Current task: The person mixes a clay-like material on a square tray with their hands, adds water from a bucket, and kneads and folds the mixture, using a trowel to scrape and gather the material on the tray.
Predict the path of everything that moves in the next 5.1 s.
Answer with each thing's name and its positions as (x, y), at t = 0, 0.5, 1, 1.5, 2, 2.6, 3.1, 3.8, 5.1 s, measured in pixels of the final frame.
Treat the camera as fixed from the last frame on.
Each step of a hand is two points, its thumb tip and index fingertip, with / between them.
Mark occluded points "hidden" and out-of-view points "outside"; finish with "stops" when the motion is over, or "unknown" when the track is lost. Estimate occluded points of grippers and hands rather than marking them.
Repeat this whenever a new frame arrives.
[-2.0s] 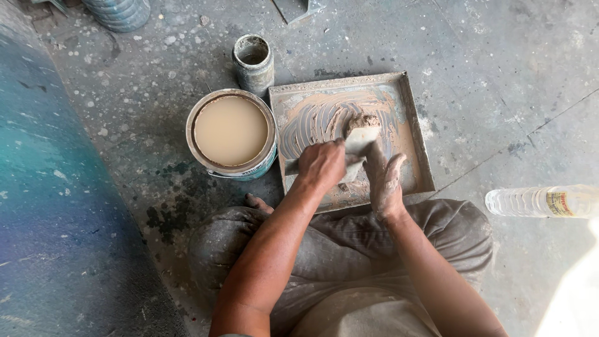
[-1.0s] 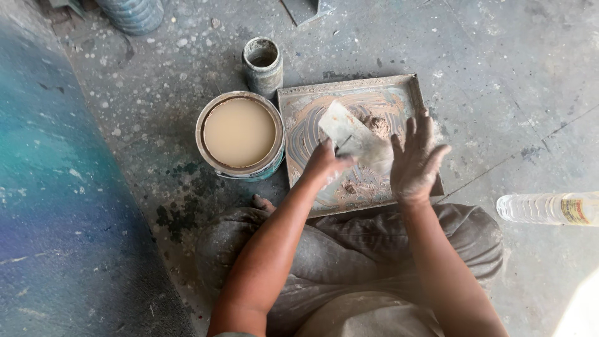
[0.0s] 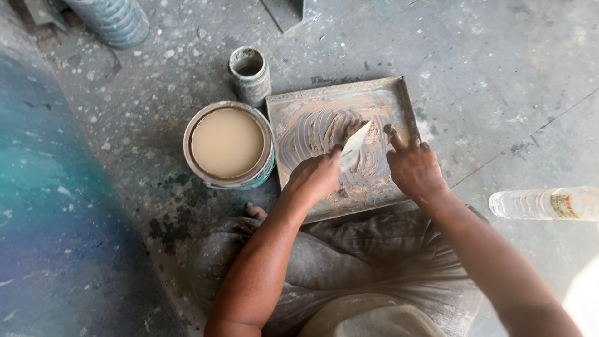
flat metal trowel: (354, 147) (348, 145) (361, 161) (337, 147) (361, 149) (365, 140) (358, 144) (343, 182) (347, 153)
left hand: (329, 169)/(335, 152) (323, 165)/(330, 149) (329, 176)/(340, 164) (315, 167)/(320, 158) (344, 172)/(341, 156) (355, 161)/(350, 141) (331, 158)/(339, 140) (316, 174)/(317, 176) (322, 179)/(314, 142)
right hand: (399, 159)/(401, 159) (395, 182)/(391, 172) (393, 184)/(395, 173) (401, 190)/(391, 188) (388, 194)/(393, 198) (472, 133)/(463, 105) (450, 145)/(436, 149) (383, 211)/(360, 198) (400, 148)/(405, 126)

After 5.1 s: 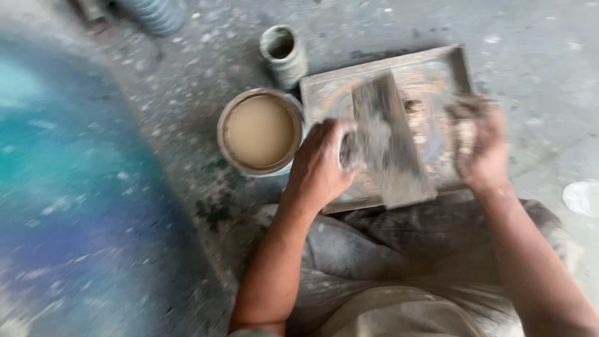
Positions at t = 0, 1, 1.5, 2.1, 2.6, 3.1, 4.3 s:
flat metal trowel: (388, 140) outside outside stops
turquoise paint bucket: (262, 132) (262, 132) (262, 132) (275, 127) (271, 129) (276, 127) (284, 125)
left hand: (360, 167)/(352, 128) outside (165, 129)/(120, 112) (219, 100)/(217, 94) (234, 104)/(228, 98) (239, 96)/(234, 94) (244, 96)/(248, 99)
right hand: (455, 129)/(463, 103) (417, 123)/(425, 108) (431, 115)/(430, 105) (383, 82)/(372, 88) (430, 115)/(439, 100) (364, 126)/(365, 100) (283, 149)/(274, 138)

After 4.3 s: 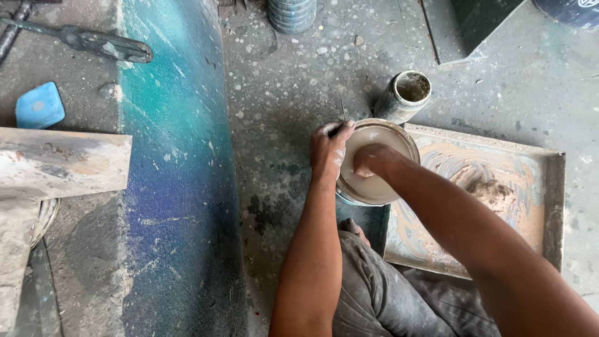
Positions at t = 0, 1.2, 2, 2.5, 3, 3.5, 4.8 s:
turquoise paint bucket: (376, 163) (373, 161) (373, 161) (373, 160) (367, 161) (363, 162) (372, 164)
handful of grey putty: hidden hidden hidden (372, 156) (378, 137) (398, 130) (502, 193)
left hand: (352, 122)/(348, 125) (352, 119)/(350, 124) (350, 116)/(350, 119) (348, 115)/(348, 115) (316, 103)/(326, 115) (316, 102)/(327, 121) (424, 139)/(432, 135)
right hand: (358, 183)/(349, 168) (369, 174)/(371, 169) (362, 181)/(356, 177) (381, 165)/(367, 138) (403, 110)/(386, 111) (439, 104)/(410, 105) (576, 194)/(535, 175)

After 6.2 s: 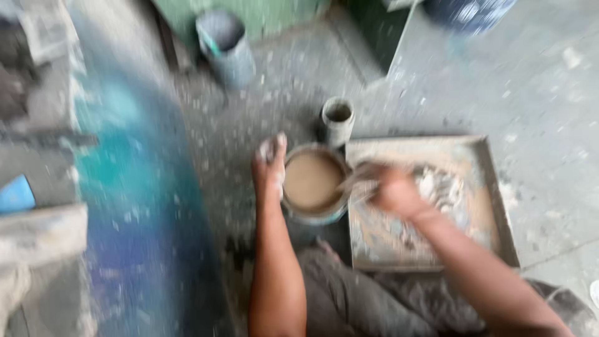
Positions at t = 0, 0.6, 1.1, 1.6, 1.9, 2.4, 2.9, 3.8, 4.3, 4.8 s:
handful of grey putty: hidden hidden hidden hidden hidden hidden (330, 164) (307, 176) (296, 177) (316, 169)
left hand: (284, 136)/(281, 138) (295, 145)/(296, 149) (296, 146)/(294, 149) (296, 141)/(294, 143) (297, 142)/(294, 146) (293, 138)/(293, 149) (254, 138)/(259, 130) (235, 160)/(237, 144) (245, 157)/(244, 144) (236, 157)/(247, 142)
right hand: (367, 190)/(358, 182) (298, 199)/(295, 191) (306, 201)/(301, 191) (317, 192)/(308, 177) (322, 203)/(310, 186) (322, 207)/(305, 189) (330, 143)/(326, 124) (322, 151)/(307, 149) (328, 153)/(310, 154) (332, 152)/(318, 147)

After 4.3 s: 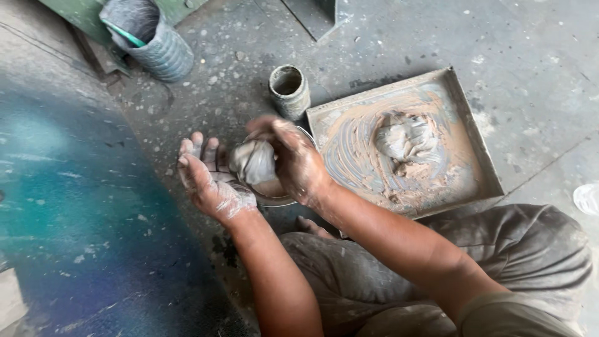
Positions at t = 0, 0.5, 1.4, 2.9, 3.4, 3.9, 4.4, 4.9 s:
turquoise paint bucket: (273, 168) (273, 168) (273, 168) (273, 168) (274, 166) (275, 169) (266, 164) (257, 174)
handful of grey putty: (254, 162) (273, 147) (279, 147) (400, 137) hidden hidden hidden hidden
left hand: (185, 158)/(186, 141) (179, 158)/(191, 138) (204, 138)/(215, 124) (349, 142)/(338, 131) (250, 145)/(234, 148) (252, 155)/(244, 150) (242, 152)/(236, 146) (234, 161)/(226, 155)
right hand: (281, 127)/(262, 133) (284, 125)/(269, 123) (295, 113)/(271, 116) (406, 136)/(407, 108) (409, 188)/(401, 167) (380, 165)/(377, 124) (421, 190)/(399, 169) (380, 169)/(365, 169)

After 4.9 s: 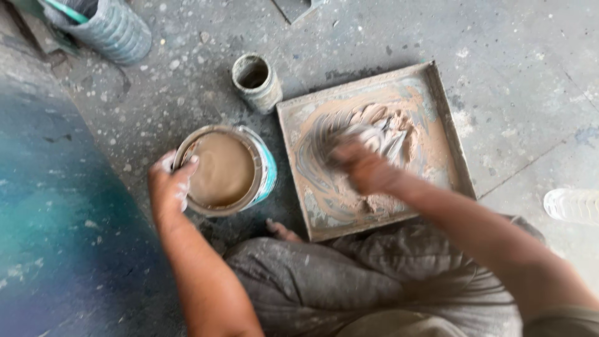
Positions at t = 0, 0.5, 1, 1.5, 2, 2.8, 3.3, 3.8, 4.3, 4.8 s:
lump of tan clay mixture: (379, 139) (379, 145) (369, 138) (365, 148) (377, 137) (380, 147) (377, 138) (381, 154) (357, 143) (366, 146)
left hand: (197, 158)/(189, 150) (201, 150)/(184, 137) (299, 132)/(284, 106) (330, 142)/(316, 127) (330, 146)/(317, 130) (272, 113)/(314, 111) (312, 119)/(320, 114) (302, 149)/(283, 136) (220, 203)/(211, 190) (282, 180)/(285, 154)
right hand: (355, 167)/(340, 166) (380, 113)/(380, 112) (345, 158)/(370, 130) (364, 201)/(346, 174) (405, 119)/(403, 113) (379, 194)/(366, 172) (338, 151)/(332, 146) (419, 188)/(381, 183) (355, 173)/(347, 149) (378, 147)/(386, 129)

